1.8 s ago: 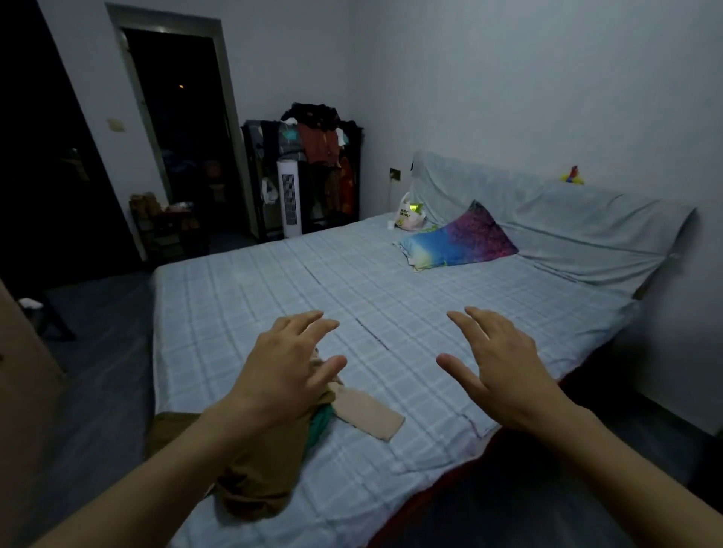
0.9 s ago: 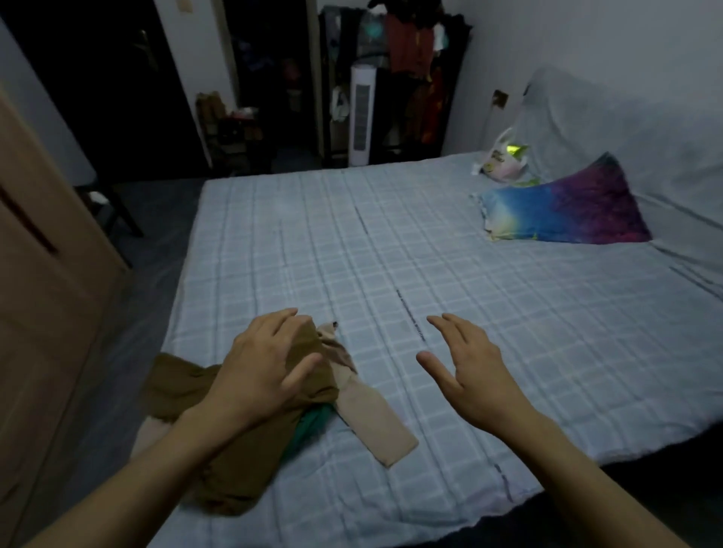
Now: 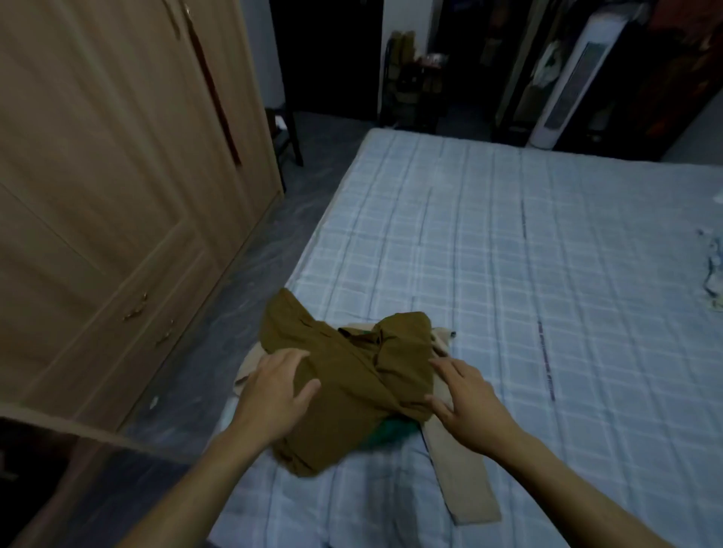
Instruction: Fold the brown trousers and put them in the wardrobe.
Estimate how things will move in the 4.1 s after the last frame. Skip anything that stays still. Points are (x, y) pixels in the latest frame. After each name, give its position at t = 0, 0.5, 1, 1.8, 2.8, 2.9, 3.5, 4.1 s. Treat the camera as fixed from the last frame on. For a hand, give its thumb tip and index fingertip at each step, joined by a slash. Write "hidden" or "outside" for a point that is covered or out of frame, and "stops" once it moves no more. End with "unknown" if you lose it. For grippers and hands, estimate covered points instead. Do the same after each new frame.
brown trousers: (348, 384) (348, 384) (344, 381) (351, 407) (407, 296) (429, 298) (623, 338) (580, 365)
left hand: (318, 378)/(307, 354) (269, 385)/(264, 371) (303, 384)/(297, 373) (346, 349)/(352, 333) (404, 164)/(412, 160) (422, 153)/(430, 150) (721, 237)/outside (685, 241)/(684, 237)
right hand: (425, 392)/(431, 355) (341, 390)/(344, 364) (345, 380)/(348, 357) (393, 325)/(388, 327) (484, 276)/(479, 283) (527, 269)/(521, 273) outside outside

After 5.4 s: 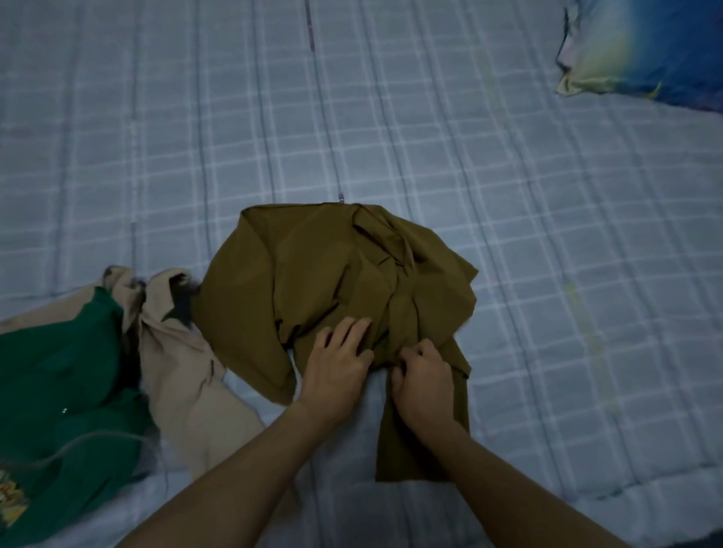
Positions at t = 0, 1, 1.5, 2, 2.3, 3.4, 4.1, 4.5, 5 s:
brown trousers: (345, 296) (351, 273) (342, 282) outside hidden hidden hidden hidden hidden
left hand: (359, 379)/(357, 373) (318, 295)/(322, 276) (383, 353)/(347, 322) outside unknown
right hand: (398, 368)/(399, 372) (379, 309)/(372, 289) (406, 288)/(393, 261) (605, 399)/(614, 367) (666, 468)/(659, 448) unknown

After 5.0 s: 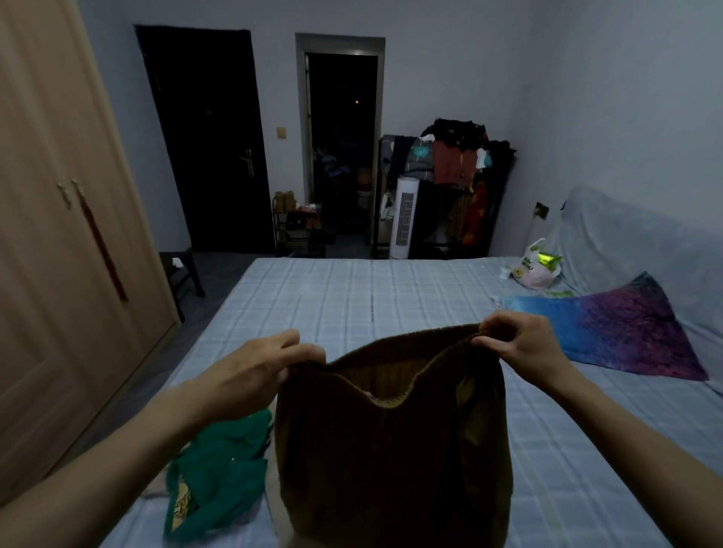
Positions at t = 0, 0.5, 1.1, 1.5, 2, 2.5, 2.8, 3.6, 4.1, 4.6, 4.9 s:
brown trousers: (390, 446) (393, 446) (383, 444) (384, 428) (376, 429) (366, 433) (373, 429) (345, 358) (363, 257) (489, 315) (472, 289)
left hand: (290, 361)/(325, 359) (308, 370)/(339, 360) (286, 361)/(296, 361) (295, 348)/(279, 346) (277, 322)/(287, 318) (274, 328)/(267, 314) (277, 325)/(272, 305) (236, 217)/(232, 201) outside (262, 39)/outside (321, 119)/(316, 97)
right hand: (475, 343)/(480, 334) (476, 347)/(481, 337) (475, 356)/(476, 340) (472, 319)/(489, 314) (478, 337)/(470, 323) (484, 344)/(494, 335) (478, 333)/(490, 310) (471, 216)/(477, 208) outside outside (624, 82)/(618, 74)

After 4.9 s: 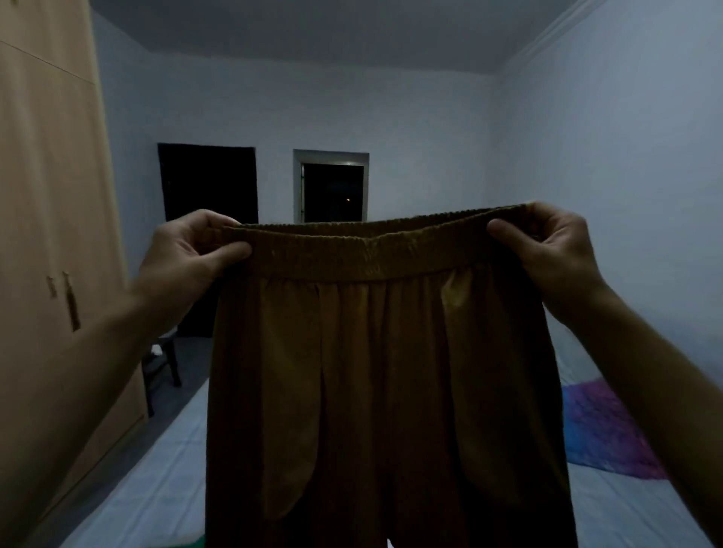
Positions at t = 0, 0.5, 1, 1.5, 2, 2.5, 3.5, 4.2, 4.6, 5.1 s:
brown trousers: (384, 401) (358, 398) (351, 415) (350, 433) (364, 418) (366, 411) outside (399, 474) (385, 464) (367, 437)
left hand: (246, 247)/(246, 229) (304, 322)/(302, 318) (329, 360)/(323, 359) (346, 381)/(359, 367) (344, 382)/(344, 364) (356, 333)/(354, 321) (312, 436)/(320, 356) (368, 344)/(362, 330) (357, 371)/(356, 361) (353, 377)/(350, 371)
right hand: (493, 222)/(492, 214) (410, 312)/(414, 314) (369, 347)/(375, 353) (354, 379)/(357, 372) (378, 357)/(374, 352) (408, 321)/(407, 314) (522, 369)/(500, 329) (436, 329)/(429, 323) (400, 357)/(401, 355) (383, 369)/(383, 368)

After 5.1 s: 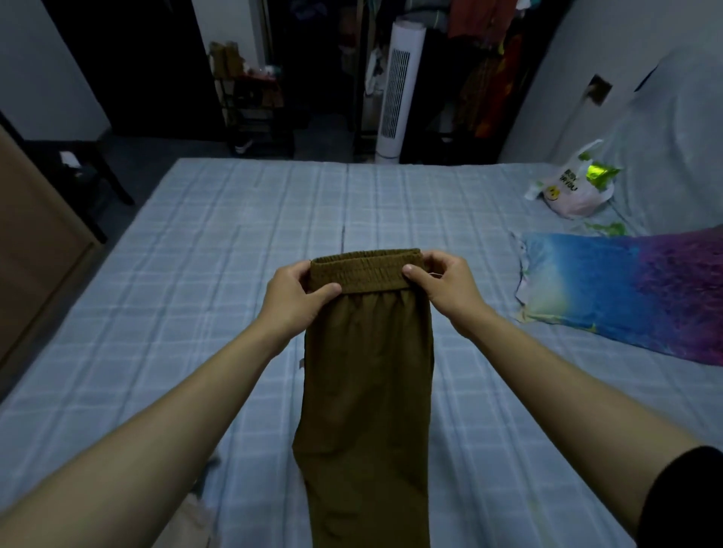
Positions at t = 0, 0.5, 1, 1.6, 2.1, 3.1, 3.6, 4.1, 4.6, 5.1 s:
brown trousers: (367, 412) (359, 365) (358, 375) (358, 373) (359, 392) outside outside outside outside outside
left hand: (340, 283)/(335, 267) (334, 287)/(329, 284) (340, 332)/(338, 313) (334, 310)/(327, 309) (336, 317)/(331, 310) outside outside outside outside/(358, 510) (338, 495)/(332, 465)
right hand: (404, 266)/(404, 264) (385, 283)/(385, 279) (372, 336)/(379, 313) (359, 306)/(367, 305) (373, 315)/(380, 308) outside outside outside outside/(376, 516) (391, 493)/(392, 459)

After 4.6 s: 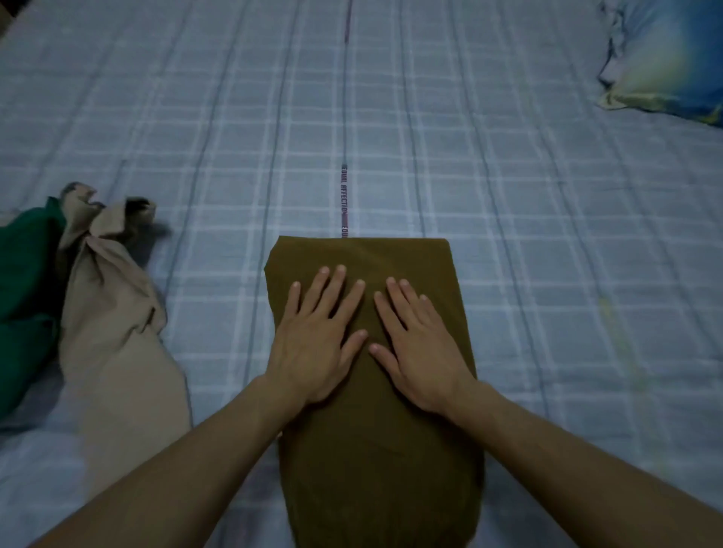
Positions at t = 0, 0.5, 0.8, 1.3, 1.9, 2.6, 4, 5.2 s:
brown trousers: (373, 384) (378, 364) (378, 371) (384, 453) (377, 527) (381, 520) hidden hidden
left hand: (363, 328)/(356, 282) (328, 261)/(321, 230) (324, 265)/(325, 236) (310, 376)/(321, 358) outside (315, 443)/(309, 379) unknown
right hand: (372, 341)/(380, 290) (403, 269)/(407, 231) (405, 262)/(399, 232) (455, 359)/(444, 346) outside (428, 457)/(444, 391) unknown

